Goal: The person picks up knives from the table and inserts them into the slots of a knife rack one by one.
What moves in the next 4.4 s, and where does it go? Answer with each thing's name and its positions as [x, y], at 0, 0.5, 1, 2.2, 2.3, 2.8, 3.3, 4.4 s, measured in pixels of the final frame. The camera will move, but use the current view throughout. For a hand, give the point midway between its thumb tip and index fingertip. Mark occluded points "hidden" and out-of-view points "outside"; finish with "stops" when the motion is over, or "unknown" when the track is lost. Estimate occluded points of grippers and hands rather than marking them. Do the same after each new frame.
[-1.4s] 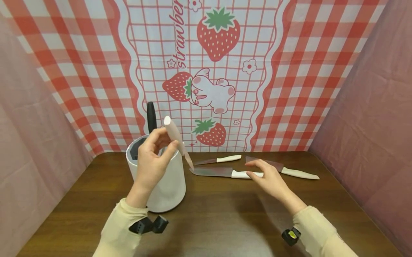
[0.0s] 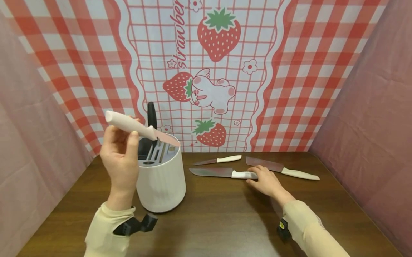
small pink knife: [147, 131] [137, 129] [132, 129] [143, 133] [144, 133] [148, 132] [152, 134] [156, 134]
left hand: [139, 126] [127, 124] [122, 124] [141, 130] [143, 130] [146, 128] [154, 130] [160, 132]
right hand: [251, 175] [253, 175] [257, 175] [261, 178] stops

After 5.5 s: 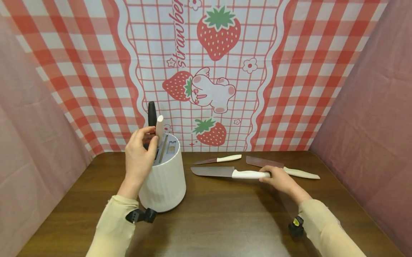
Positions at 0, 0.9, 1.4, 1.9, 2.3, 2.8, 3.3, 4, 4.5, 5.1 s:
large white-handled santoku knife: [230, 173] [230, 168] [228, 165] [226, 163] [225, 162] [224, 162] [224, 161] [225, 165] [227, 170] [228, 175]
left hand: [161, 132] [160, 134] [162, 136] [169, 140] [181, 145] [192, 150] [205, 154] [214, 160] [221, 162] [229, 162]
right hand: [262, 175] [260, 166] [258, 161] [254, 158] [252, 156] [251, 152] [247, 149] [240, 147] [235, 146] [231, 145]

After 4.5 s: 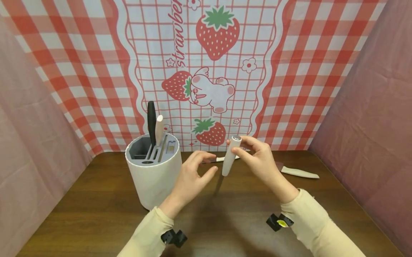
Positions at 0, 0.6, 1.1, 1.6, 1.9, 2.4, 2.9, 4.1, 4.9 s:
large white-handled santoku knife: [226, 169] [227, 174] [227, 175] [224, 177] [221, 177] [219, 177] [216, 177] [187, 169] [164, 166]
left hand: [220, 162] [228, 161] [231, 164] [229, 165] [226, 165] [224, 165] [221, 164] [188, 158] [158, 159]
right hand: [234, 145] [230, 144] [229, 146] [231, 148] [234, 148] [236, 148] [239, 150] [231, 158] [229, 157]

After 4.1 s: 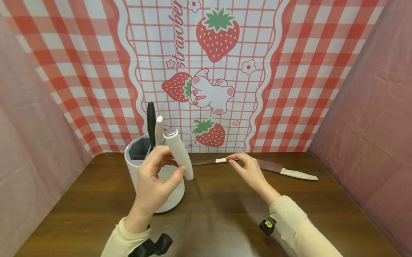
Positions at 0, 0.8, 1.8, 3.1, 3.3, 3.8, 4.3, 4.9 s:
large white-handled santoku knife: [187, 170] [164, 166] [125, 157] [112, 150] [115, 147] [121, 147] [126, 148] [130, 146]
left hand: [188, 158] [157, 159] [109, 165] [94, 152] [100, 149] [109, 148] [117, 145] [125, 141]

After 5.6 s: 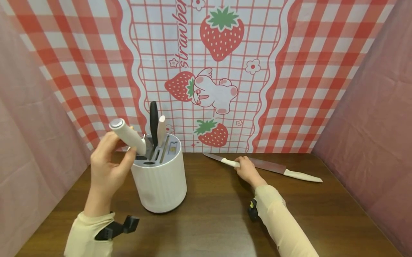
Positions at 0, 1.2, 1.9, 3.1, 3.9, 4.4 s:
large white-handled santoku knife: [140, 147] [147, 149] [148, 148] [151, 146] stops
left hand: [139, 140] [145, 140] [147, 135] [151, 132] [150, 132] [167, 139]
right hand: [238, 163] [236, 156] [237, 152] [236, 147] [236, 145] [235, 143]

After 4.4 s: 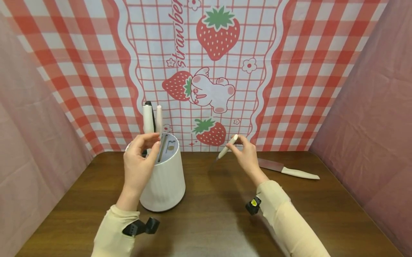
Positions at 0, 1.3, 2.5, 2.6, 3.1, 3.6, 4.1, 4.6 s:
small cream-handled paring knife: [223, 151] [211, 170] [209, 176] [209, 177] [208, 182] [205, 182] [203, 182] [197, 179]
left hand: [164, 138] [205, 157] [216, 163] [216, 164] [216, 168] [213, 167] [210, 165] [202, 161]
right hand: [232, 142] [220, 148] [214, 154] [213, 155] [216, 153] [220, 153] [223, 154] [239, 160]

